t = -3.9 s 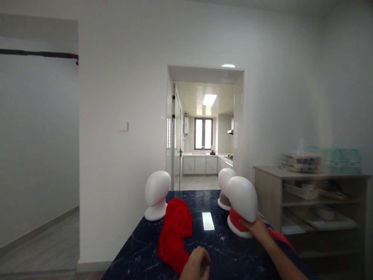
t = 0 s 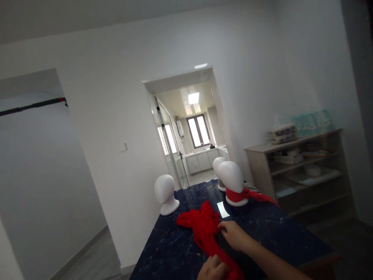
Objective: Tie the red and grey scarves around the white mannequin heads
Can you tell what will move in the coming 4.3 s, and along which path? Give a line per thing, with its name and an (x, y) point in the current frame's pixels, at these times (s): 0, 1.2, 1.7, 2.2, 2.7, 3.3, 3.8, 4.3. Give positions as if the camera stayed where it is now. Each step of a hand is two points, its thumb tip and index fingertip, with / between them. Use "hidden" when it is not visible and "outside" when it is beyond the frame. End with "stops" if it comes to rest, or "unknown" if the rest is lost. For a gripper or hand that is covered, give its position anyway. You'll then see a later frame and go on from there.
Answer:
long red scarf: (205, 232) (205, 227) (205, 228) (203, 232) (208, 235) (225, 212) (279, 190) (241, 197)
left hand: (228, 274)/(231, 273) (218, 251)/(219, 237) (200, 229)/(199, 230) (194, 270)/(198, 248) unknown
right hand: (223, 231)/(216, 230) (213, 229)/(216, 238) (217, 216)/(216, 221) (222, 262)/(219, 249) outside/(216, 263) (222, 192)/(224, 192) (256, 160)/(254, 162) (256, 205)/(252, 205)

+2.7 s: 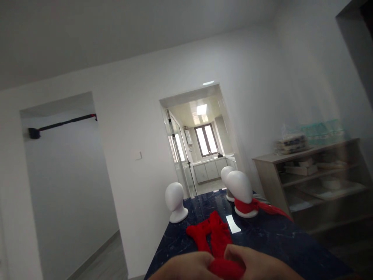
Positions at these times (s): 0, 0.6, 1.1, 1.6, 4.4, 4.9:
long red scarf: (217, 243) (232, 219) (284, 200) (250, 207) (218, 234) (240, 232)
right hand: outside/(225, 271) (230, 200)/(232, 200) (262, 171)/(260, 172) (265, 216)/(261, 216) (216, 233)/(218, 239) unknown

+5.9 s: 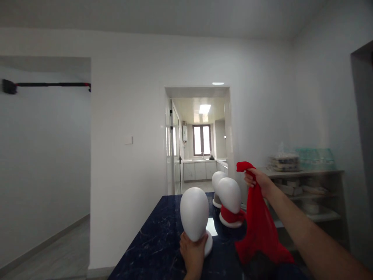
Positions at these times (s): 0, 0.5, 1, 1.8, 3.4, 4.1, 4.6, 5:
long red scarf: (258, 226) (251, 234) (247, 232) (228, 224) (238, 244) (255, 255) (256, 261) (247, 260)
left hand: (203, 235)/(190, 231) (203, 237)/(190, 229) (178, 233)/(159, 216) (199, 192)/(202, 191) (176, 238)/(173, 239) (205, 251)/(204, 246) (201, 250)/(201, 250) (204, 250)/(204, 243)
right hand: (245, 168)/(251, 175) (228, 188)/(235, 193) (221, 191)/(224, 198) (209, 202)/(206, 200) unknown

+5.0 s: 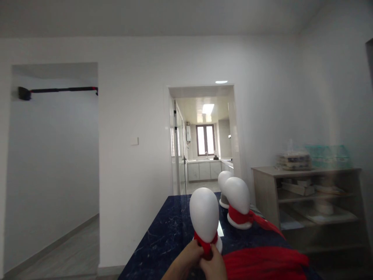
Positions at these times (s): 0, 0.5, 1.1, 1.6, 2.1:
long red scarf: (259, 263) (260, 260) (256, 260) (255, 263) (243, 261)
right hand: (200, 257)/(201, 245) (212, 251)/(209, 244) (217, 250)/(212, 243) stops

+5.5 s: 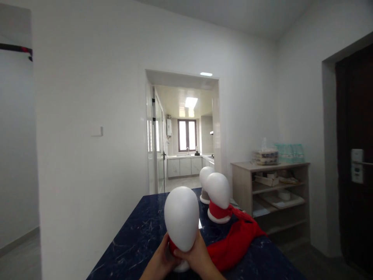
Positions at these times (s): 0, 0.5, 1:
white mannequin head: (182, 222) (237, 193) (289, 153)
long red scarf: (230, 245) (236, 236) (302, 216)
left hand: (181, 259)/(174, 228) (176, 246)/(174, 228) (176, 251)/(174, 233)
right hand: (176, 256)/(186, 222) (227, 215)/(235, 202) (279, 175)/(285, 163)

